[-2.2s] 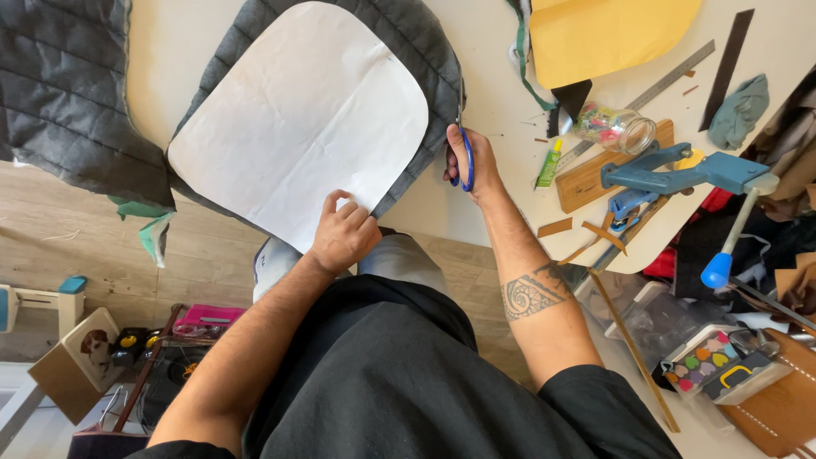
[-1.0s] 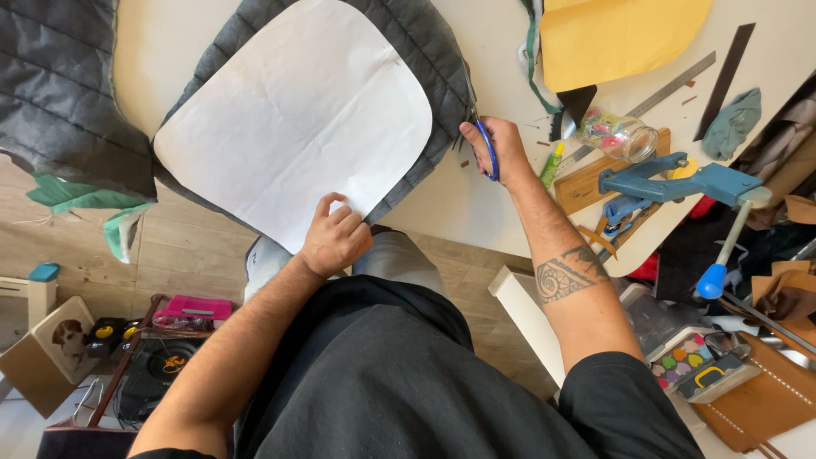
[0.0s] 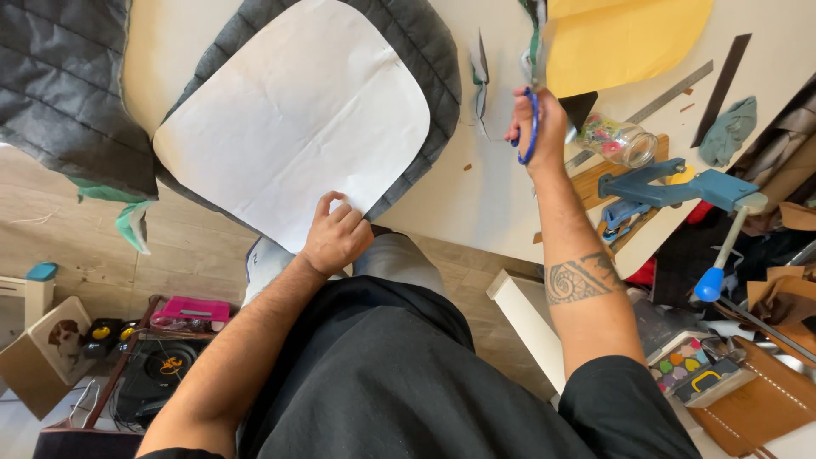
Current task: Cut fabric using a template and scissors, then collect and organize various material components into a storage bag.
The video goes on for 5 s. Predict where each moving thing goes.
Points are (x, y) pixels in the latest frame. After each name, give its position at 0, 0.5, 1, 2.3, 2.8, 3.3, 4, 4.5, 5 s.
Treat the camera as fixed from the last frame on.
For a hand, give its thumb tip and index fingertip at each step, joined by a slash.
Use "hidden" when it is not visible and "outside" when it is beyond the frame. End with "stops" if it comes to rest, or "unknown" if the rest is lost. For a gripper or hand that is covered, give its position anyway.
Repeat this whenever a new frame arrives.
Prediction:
blue-handled scissors: (529, 108) (473, 238) (494, 214) (466, 213) (461, 196) (486, 178) (485, 191) stops
white paper template: (294, 124) (300, 124) (348, 101) (355, 99) (359, 108) (364, 103) stops
rounded grey quilted fabric piece: (316, 102) (318, 100) (356, 74) (361, 73) (362, 79) (363, 69) (353, 58) stops
left hand: (368, 221)/(358, 231) (275, 196)/(214, 183) (356, 212)/(342, 222) (264, 197)/(246, 184) (294, 136)/(281, 115) (371, 85)/(352, 16) (363, 79)/(349, 12) stops
right hand: (518, 91)/(512, 98) (454, 240)/(480, 224) (482, 218)/(494, 209) (452, 218)/(471, 207) (454, 207)/(479, 191) (469, 176)/(480, 164) outside outside outside

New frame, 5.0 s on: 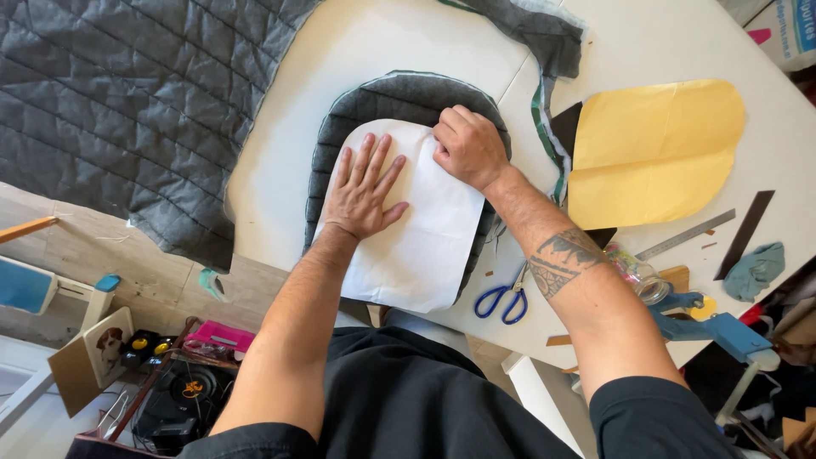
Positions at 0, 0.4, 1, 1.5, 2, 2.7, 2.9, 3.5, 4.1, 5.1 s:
white paper template: (405, 217) (405, 217) (408, 217) (519, 180) (647, 163) (634, 136) stops
rounded grey quilted fabric piece: (407, 184) (407, 184) (407, 184) (407, 184) (394, 176) (390, 179) (384, 186) stops
left hand: (410, 203)/(406, 156) (410, 203)/(407, 154) (413, 204)/(409, 155) (324, 223)/(290, 184) (296, 232)/(293, 221) (272, 203)/(257, 188) (234, 289)/(225, 280) (84, 355)/(91, 345) outside outside
right hand: (439, 139)/(443, 140) (444, 132)/(445, 136) (511, 189)/(519, 195) (609, 213)/(614, 214) (625, 235)/(594, 243) (436, 333)/(441, 328) (372, 336)/(388, 320) (232, 362)/(250, 340) (3, 297)/(22, 287) outside

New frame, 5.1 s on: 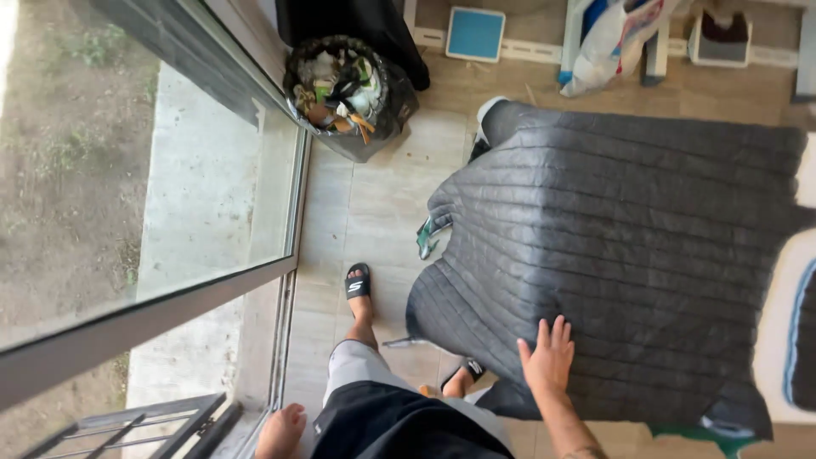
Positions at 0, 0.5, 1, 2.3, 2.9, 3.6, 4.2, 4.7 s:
white bag with pink and blue logo: (615, 45) (615, 45) (615, 45) (661, 40) (750, 28) outside outside outside
left hand: (305, 415)/(305, 408) (265, 295)/(266, 293) (375, 107)/(375, 107) (624, 58)/(625, 60) outside outside outside outside
right hand: (520, 340)/(543, 319) (531, 319)/(560, 329) (597, 215)/(618, 227) (666, 147)/(682, 169) (651, 147)/(684, 164) (770, 166)/outside outside outside/(806, 239)

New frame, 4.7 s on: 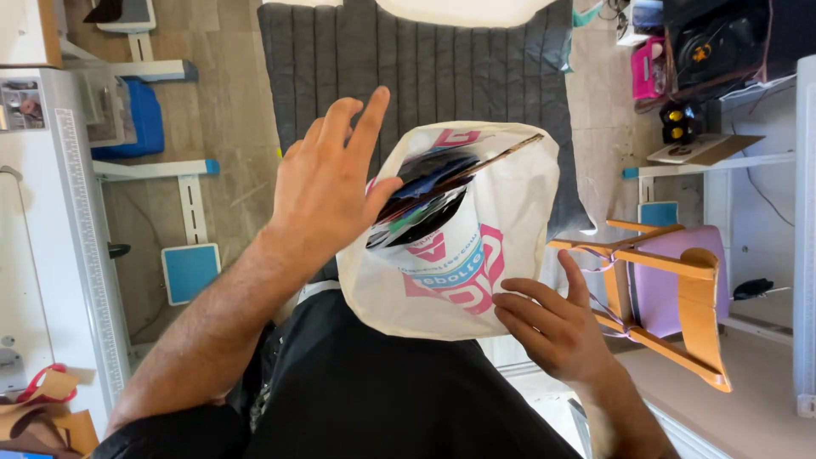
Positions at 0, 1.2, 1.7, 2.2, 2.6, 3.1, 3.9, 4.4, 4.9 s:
white bag with pink and blue logo: (449, 229) (482, 271) (481, 256) (482, 253) (492, 254) (424, 245) (265, 166) (241, 124) (200, 117)
left hand: (396, 183)/(380, 92) (413, 238)/(437, 216) (389, 250)/(437, 197) (367, 241)/(411, 185) (364, 243)/(374, 203) (313, 343)/(326, 289) (183, 210)/(190, 196) (154, 145)/(121, 144) (157, 196)/(154, 177)
right hand: (509, 314)/(504, 317) (474, 300)/(466, 269) (449, 272)/(438, 218) (467, 310)/(472, 282) (563, 280)/(618, 224) (509, 160)/(506, 160) (206, 73)/(201, 71) (138, 55)/(137, 52) (257, 143)/(259, 147)

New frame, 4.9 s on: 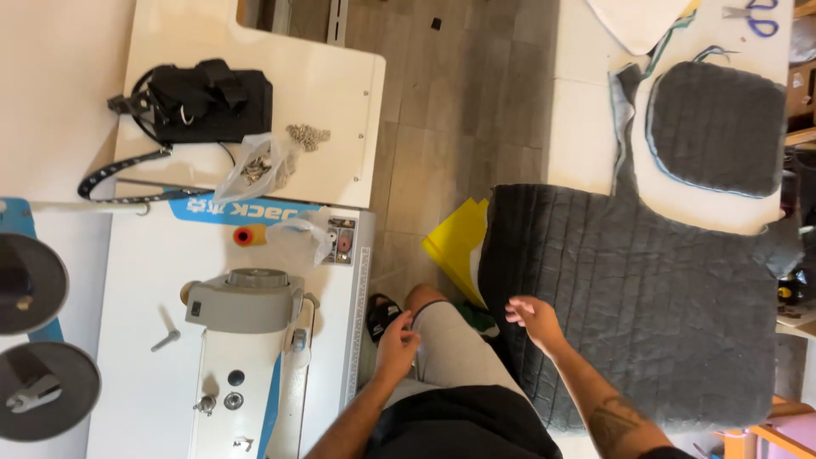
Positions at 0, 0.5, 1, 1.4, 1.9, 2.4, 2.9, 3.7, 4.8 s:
white bag with pink and blue logo: (375, 206) (337, 190) (337, 190) (337, 190) (337, 190) (337, 190) (337, 190) hidden hidden
left hand: (417, 335)/(409, 311) (444, 208)/(439, 191) (477, 76)/(472, 71) outside outside outside outside outside outside
right hand: (518, 304)/(508, 301) (540, 194)/(532, 189) (625, 52)/(614, 57) outside outside outside outside outside outside

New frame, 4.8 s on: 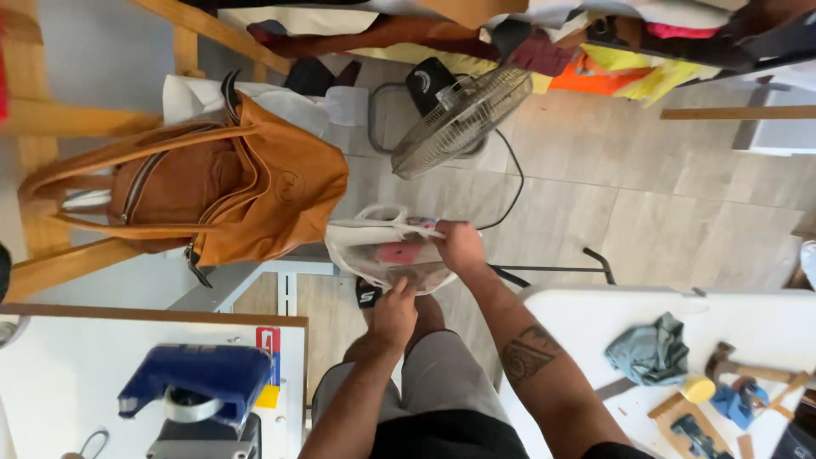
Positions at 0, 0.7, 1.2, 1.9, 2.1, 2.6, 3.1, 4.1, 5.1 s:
white handled bag holding cardboard patterns: (393, 252) outside outside outside outside outside outside outside outside
left hand: (409, 297)/(410, 298) outside outside outside outside outside outside outside outside
right hand: (434, 239)/(434, 233) outside outside outside outside outside outside outside outside

